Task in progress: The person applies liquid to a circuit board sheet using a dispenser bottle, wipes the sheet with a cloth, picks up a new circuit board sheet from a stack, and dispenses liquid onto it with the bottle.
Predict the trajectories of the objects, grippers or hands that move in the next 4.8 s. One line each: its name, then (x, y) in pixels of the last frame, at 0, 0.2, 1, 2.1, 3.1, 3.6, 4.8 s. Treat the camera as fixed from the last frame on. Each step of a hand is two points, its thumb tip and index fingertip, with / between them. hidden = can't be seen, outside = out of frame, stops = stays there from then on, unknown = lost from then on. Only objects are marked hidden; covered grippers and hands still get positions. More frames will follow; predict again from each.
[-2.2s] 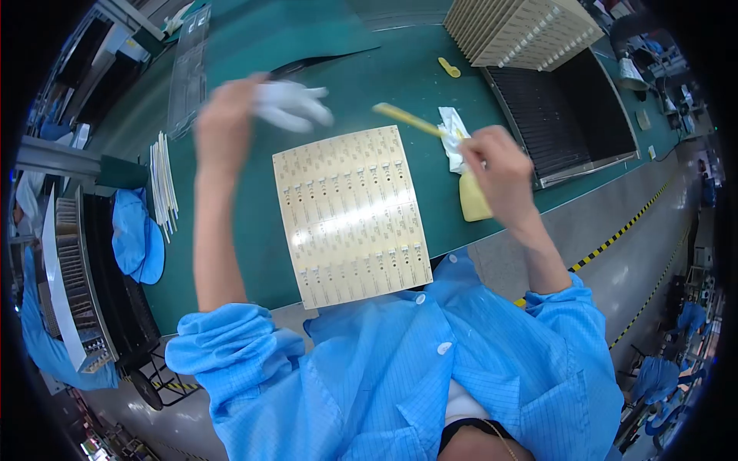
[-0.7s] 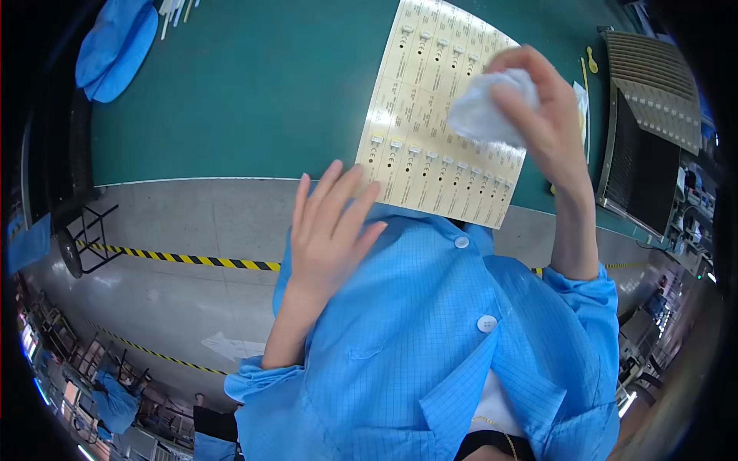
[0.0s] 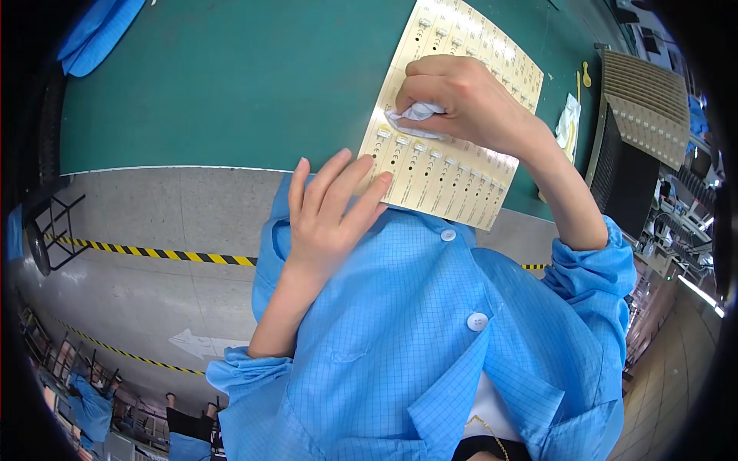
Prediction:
white cloth glove: (417, 118) (413, 116) (405, 120) (409, 120) (384, 117) (454, 47) (430, 116)
left hand: (378, 201)/(385, 178) (377, 201)/(382, 179) (376, 200)/(384, 181) (380, 196)/(384, 180) (377, 199)/(384, 180) (383, 204)/(382, 172) (384, 176)/(377, 108)
right hand: (413, 116)/(412, 105) (406, 116)/(408, 105) (402, 121)/(408, 107) (405, 118)/(410, 108) (386, 118)/(392, 105) (452, 38)/(458, 31) (434, 125)/(440, 110)

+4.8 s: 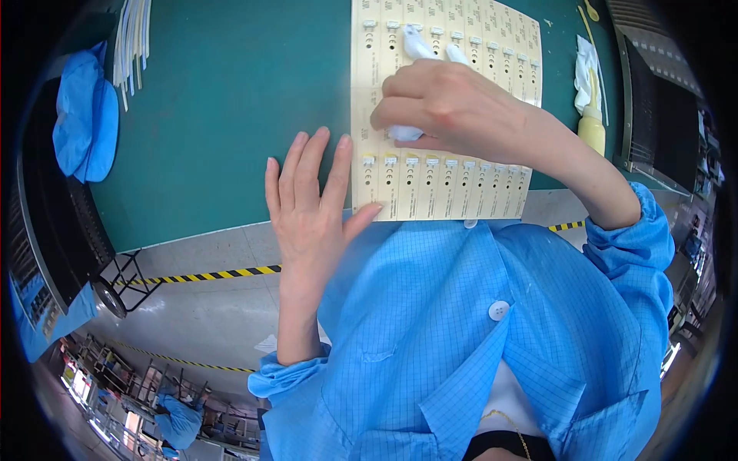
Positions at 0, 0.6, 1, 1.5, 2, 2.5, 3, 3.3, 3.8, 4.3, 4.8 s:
cream circuit board sheet: (445, 109) (445, 109) (445, 109) (445, 109) (445, 109) (445, 109) (445, 109) (445, 109) (466, 107) hidden hidden
white cloth glove: (411, 124) (423, 135) (411, 133) (492, 48) (579, 24) (548, 1) stops
left hand: (378, 202)/(346, 142) (369, 206)/(340, 148) (367, 207)/(341, 150) (375, 205)/(344, 143) (378, 210)/(389, 140) (375, 208)/(372, 143) (355, 246)/(345, 228) (378, 221)/(390, 220) (439, 246)/(424, 200) unknown
right hand: (411, 138)/(407, 124) (403, 145)/(400, 138) (394, 147)/(385, 139) (480, 48)/(483, 34) (636, 27)/(616, 3) unknown

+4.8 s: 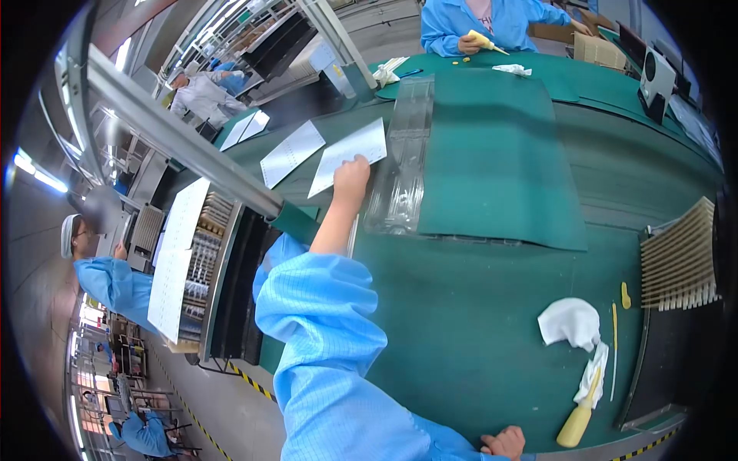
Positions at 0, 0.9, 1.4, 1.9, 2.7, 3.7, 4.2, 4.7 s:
cream circuit board sheet: (348, 156) (341, 156) (340, 177) (336, 222) stops
left hand: (358, 170)/(358, 164) (325, 184)/(330, 168) unknown
right hand: (475, 448)/(478, 436) (484, 439)/(485, 432) outside outside outside outside outside outside

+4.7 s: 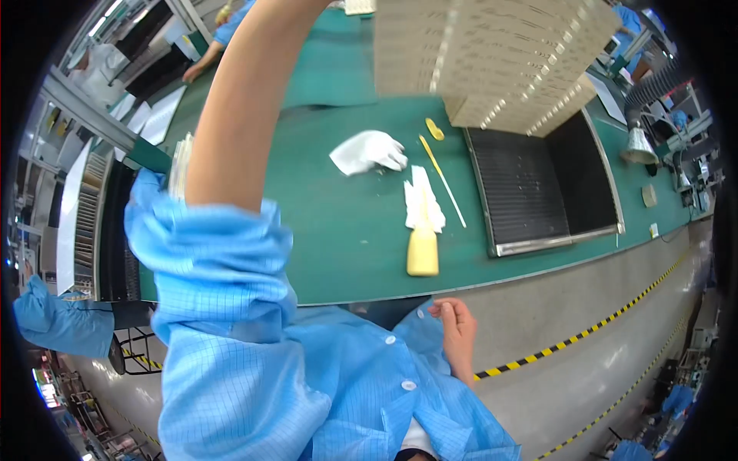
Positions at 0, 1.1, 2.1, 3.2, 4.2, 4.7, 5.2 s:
cream circuit board sheet: (490, 40) (315, 240) stops
yellow dispenser bottle: (423, 251) (423, 251) (450, 268) (496, 249) (473, 246) (453, 241) (454, 243)
stained white tissue: (423, 202) (423, 202) (417, 207) (337, 188) (425, 209) stops
left hand: outside (256, 294)/(253, 281) (377, 198)/(402, 190) (322, 189)/(341, 183) (271, 335)/(276, 333) (299, 326)/(303, 328) (297, 330)/(302, 334)
right hand: (446, 299)/(435, 297) (347, 242)/(356, 228) (445, 273)/(459, 256) (508, 243)/(482, 228) (484, 244)/(461, 228) (458, 240)/(441, 241) (467, 249)/(440, 241)

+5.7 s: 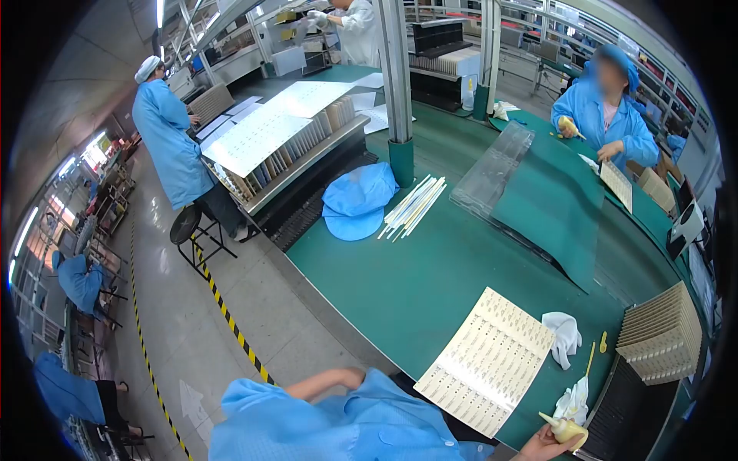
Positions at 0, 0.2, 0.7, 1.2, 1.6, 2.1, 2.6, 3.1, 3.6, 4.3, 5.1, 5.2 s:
cream circuit board sheet: (485, 362) (485, 362) (485, 362) (485, 362) (488, 363) (486, 366) (484, 374) (485, 372) (493, 376) stops
yellow dispenser bottle: (568, 432) (567, 429) (562, 440) (554, 414) (552, 394) (552, 395) (558, 356) (533, 339) (556, 355) (556, 355) (545, 358) (542, 352)
left hand: (367, 388)/(360, 389) (377, 410)/(369, 406) (486, 397)/(500, 344) (480, 342)/(487, 306) (467, 357)/(475, 336) (473, 336)/(474, 320) (465, 349)/(474, 345) stops
right hand: (577, 443)/(575, 420) (579, 432)/(575, 414) (574, 445)/(566, 425) (567, 418)/(552, 401) (560, 394)/(552, 380) (564, 402)/(553, 382) (569, 361)/(558, 336) (540, 336)/(539, 323) (556, 359)/(565, 332) (572, 358)/(574, 333) (565, 360)/(558, 338) (554, 353)/(545, 334)

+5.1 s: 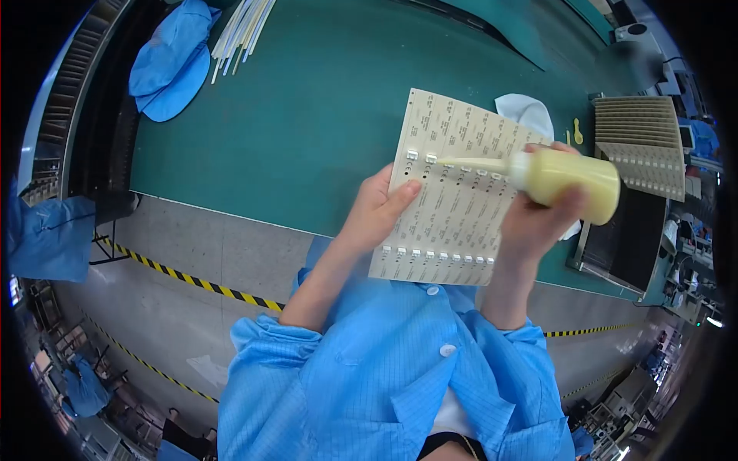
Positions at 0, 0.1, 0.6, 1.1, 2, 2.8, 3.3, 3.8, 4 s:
cream circuit board sheet: (455, 190) (452, 189) (447, 187) (443, 196) (446, 203) (445, 212) (454, 213) (454, 213) (460, 212)
yellow dispenser bottle: (567, 182) (556, 170) (527, 150) (531, 148) (574, 162) (581, 177) (592, 211) (588, 215) (585, 215)
right hand: (612, 195)/(575, 146) (586, 176)/(546, 135) (554, 159)/(525, 123) (541, 150)/(532, 131) (592, 161)/(563, 137) (602, 175)/(572, 151) (606, 208)/(580, 204) (604, 213)/(580, 206) (601, 214)/(578, 203)

